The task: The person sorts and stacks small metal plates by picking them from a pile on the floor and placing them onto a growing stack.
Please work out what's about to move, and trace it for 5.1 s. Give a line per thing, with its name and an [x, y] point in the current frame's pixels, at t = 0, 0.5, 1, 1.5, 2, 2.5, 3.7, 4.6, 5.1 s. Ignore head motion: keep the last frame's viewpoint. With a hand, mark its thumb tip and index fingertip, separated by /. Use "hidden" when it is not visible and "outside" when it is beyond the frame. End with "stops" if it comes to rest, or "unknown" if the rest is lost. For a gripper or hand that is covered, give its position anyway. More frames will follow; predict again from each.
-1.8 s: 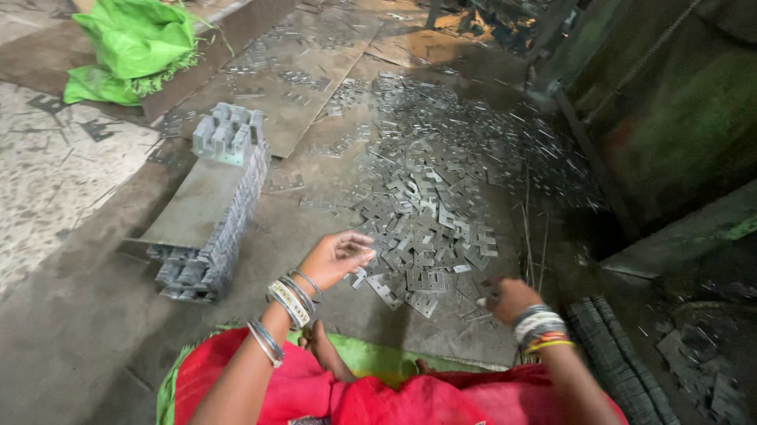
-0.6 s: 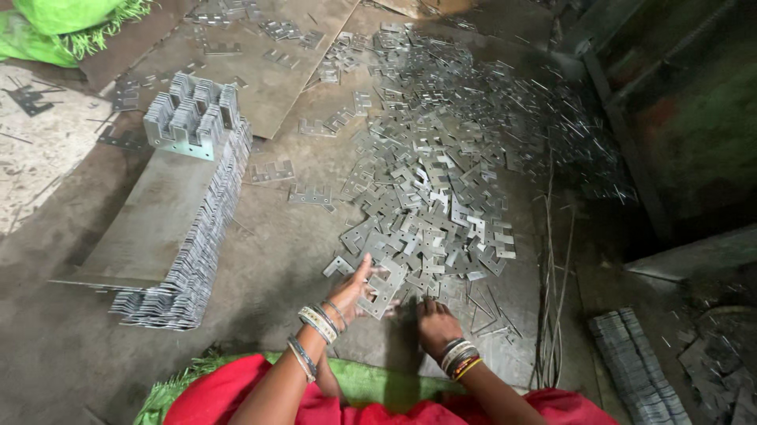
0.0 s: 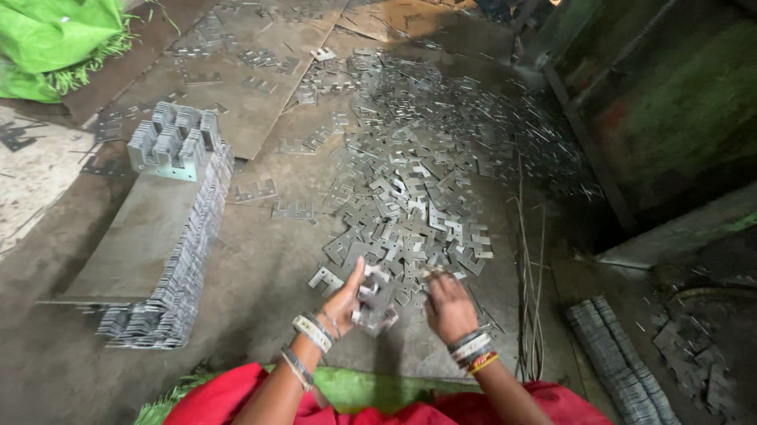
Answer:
bunch of E-shaped metal plates: [374, 300] [357, 292] [349, 286] [340, 280] [361, 281] [344, 295] [351, 294] [350, 293] [341, 288]
left hand: [359, 259]/[386, 273] [362, 267]/[362, 260] [346, 262]/[350, 260] [338, 255]/[338, 249] [341, 254]/[364, 264] [348, 263]/[348, 261] [353, 267]/[361, 263] [347, 266]/[351, 269] [332, 255]/[347, 260]
right hand: [432, 300]/[430, 278] [443, 284]/[440, 256] [406, 269]/[397, 242] [419, 269]/[414, 250] [401, 265]/[402, 254] [412, 306]/[407, 295] [437, 252]/[431, 237] [421, 272]/[420, 263] [407, 266]/[402, 255]

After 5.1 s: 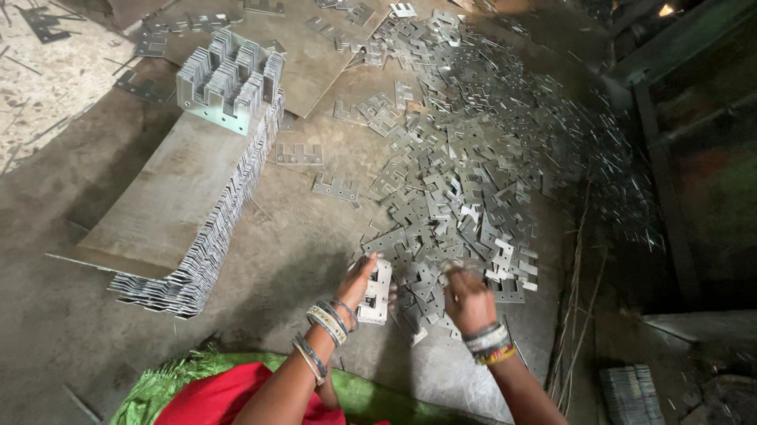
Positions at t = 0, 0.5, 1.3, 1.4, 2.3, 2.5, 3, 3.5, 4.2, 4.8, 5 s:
bunch of E-shaped metal plates: [375, 292] [366, 285] [358, 264] [355, 265] [372, 286] [368, 286] [375, 289] [364, 290] [365, 283] [361, 281] [360, 278]
left hand: [374, 254]/[386, 260] [371, 251]/[375, 263] [333, 226]/[355, 237] [333, 226]/[357, 238] [370, 242]/[386, 263] [359, 244]/[382, 264] [367, 243]/[391, 270] [347, 242]/[379, 262] [364, 246]/[378, 264] [353, 240]/[374, 259] [347, 240]/[371, 256]
right hand: [449, 281]/[446, 268] [440, 270]/[445, 261] [427, 303]/[413, 273] [429, 306]/[418, 280] [425, 266]/[442, 264] [424, 274]/[444, 273] [453, 283]/[455, 263] [438, 292]/[437, 281] [421, 306]/[419, 293] [419, 278]/[406, 259] [424, 279]/[405, 259]

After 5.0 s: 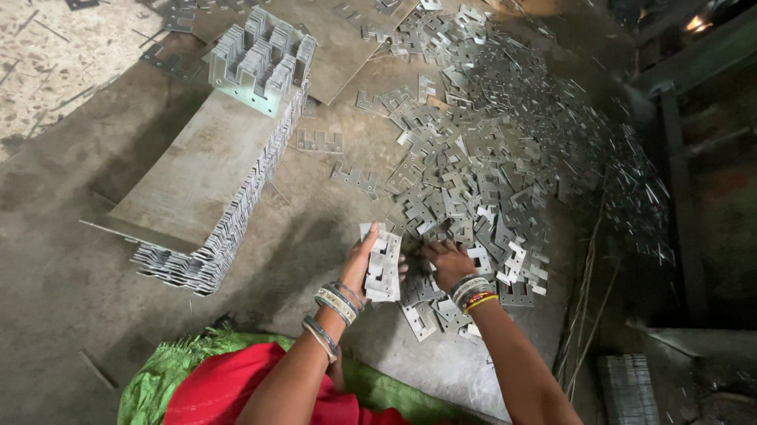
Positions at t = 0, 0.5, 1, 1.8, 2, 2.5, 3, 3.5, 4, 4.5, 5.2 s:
bunch of E-shaped metal plates: [382, 264] [385, 266] [389, 272] [391, 271] [395, 270] [391, 271] [392, 273] [396, 274] [399, 271] [401, 274] [395, 269]
left hand: [373, 226]/[393, 244] [373, 222]/[394, 246] [384, 233]/[396, 249] [400, 235]/[400, 248] [401, 239]/[405, 249] [395, 232]/[401, 250] [385, 231]/[401, 248] [398, 237]/[405, 246] [397, 253]/[405, 249] stops
right hand: [441, 272]/[422, 250] [448, 271]/[457, 260] [449, 277]/[455, 267] [465, 274]/[466, 265] [447, 292]/[445, 266] [470, 282]/[466, 261] [481, 305]/[494, 300] [462, 303]/[473, 284] [475, 306]/[469, 289] [457, 304]/[451, 278] [444, 303]/[449, 274]

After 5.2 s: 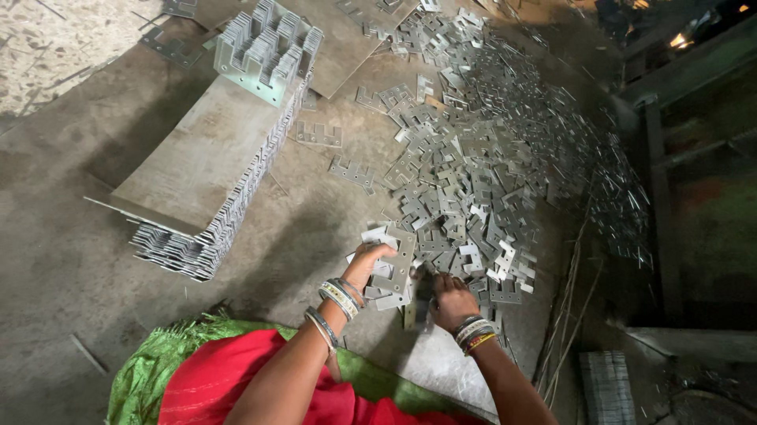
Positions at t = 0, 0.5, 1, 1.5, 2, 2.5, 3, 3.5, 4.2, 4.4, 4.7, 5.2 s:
bunch of E-shaped metal plates: [389, 267] [383, 263] [381, 264] [379, 263] [383, 270] [378, 265] [382, 268] [386, 269] [336, 178] [284, 179] [245, 182] [211, 172]
left hand: [391, 250]/[397, 246] [389, 243]/[397, 243] [388, 238]/[396, 243] [388, 228]/[392, 231] [392, 242]/[400, 243] [380, 226]/[393, 242] [385, 239]/[391, 242] [398, 257]/[397, 248] [355, 207]/[363, 150] [246, 200]/[263, 173] [229, 217]/[225, 168] [168, 82]/[208, 96]
right hand: [434, 302]/[439, 274] [455, 274]/[453, 260] [415, 278]/[407, 252] [455, 264]/[454, 248] [435, 298]/[411, 277] [428, 285]/[423, 272] [443, 293]/[439, 279] [457, 285]/[460, 272] [360, 219]/[395, 178] [278, 206]/[325, 140] [241, 211]/[275, 142] [227, 204]/[280, 138]

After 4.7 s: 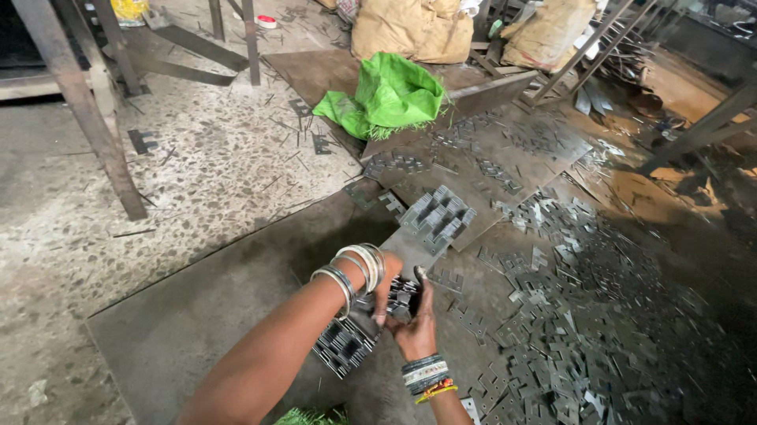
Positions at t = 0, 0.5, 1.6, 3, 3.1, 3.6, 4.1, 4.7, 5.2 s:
bunch of E-shaped metal plates: [401, 296] [385, 285] [387, 295] [424, 235] [430, 236] stops
left hand: [375, 319]/[377, 283] [373, 228]/[379, 234] [378, 266]/[378, 262] [417, 177]/[411, 185] [416, 161]/[413, 163] [485, 341]/[473, 324] outside outside outside
right hand: [382, 317]/[418, 271] [377, 309]/[423, 269] [379, 327]/[412, 273] [444, 239]/[468, 238] [464, 278]/[493, 265] outside outside outside outside

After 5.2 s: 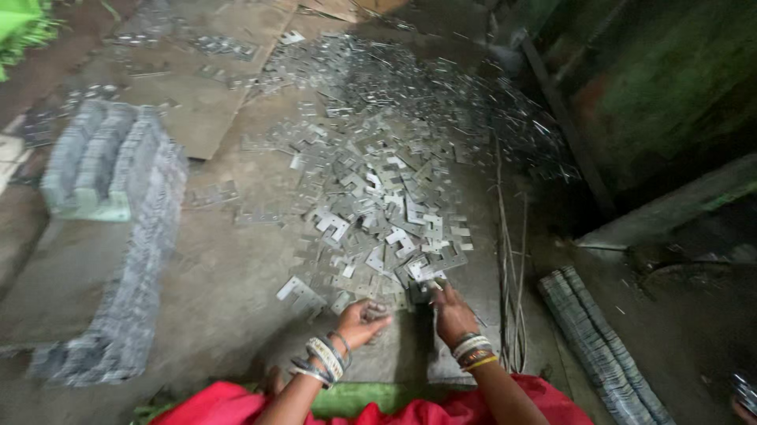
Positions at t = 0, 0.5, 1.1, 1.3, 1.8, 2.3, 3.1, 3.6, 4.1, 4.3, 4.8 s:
bunch of E-shaped metal plates: hidden [385, 316] [382, 304] [383, 323] [381, 310] [377, 303] stops
left hand: [390, 321]/[385, 313] [392, 290]/[397, 295] [382, 288]/[387, 288] [389, 300]/[391, 300] [369, 279]/[384, 278] [367, 269]/[392, 283] [372, 272]/[393, 282] [375, 275]/[392, 284] [369, 275]/[389, 281] [371, 276]/[389, 282] [362, 267]/[389, 286]
right hand: [439, 307]/[434, 288] [443, 305]/[441, 296] [439, 312]/[434, 299] [450, 301]/[452, 278] [438, 304]/[440, 284] [435, 292]/[431, 278] [449, 289]/[441, 275] [443, 275]/[437, 269] [440, 296]/[452, 294] [454, 301]/[464, 292] [415, 289]/[415, 275]

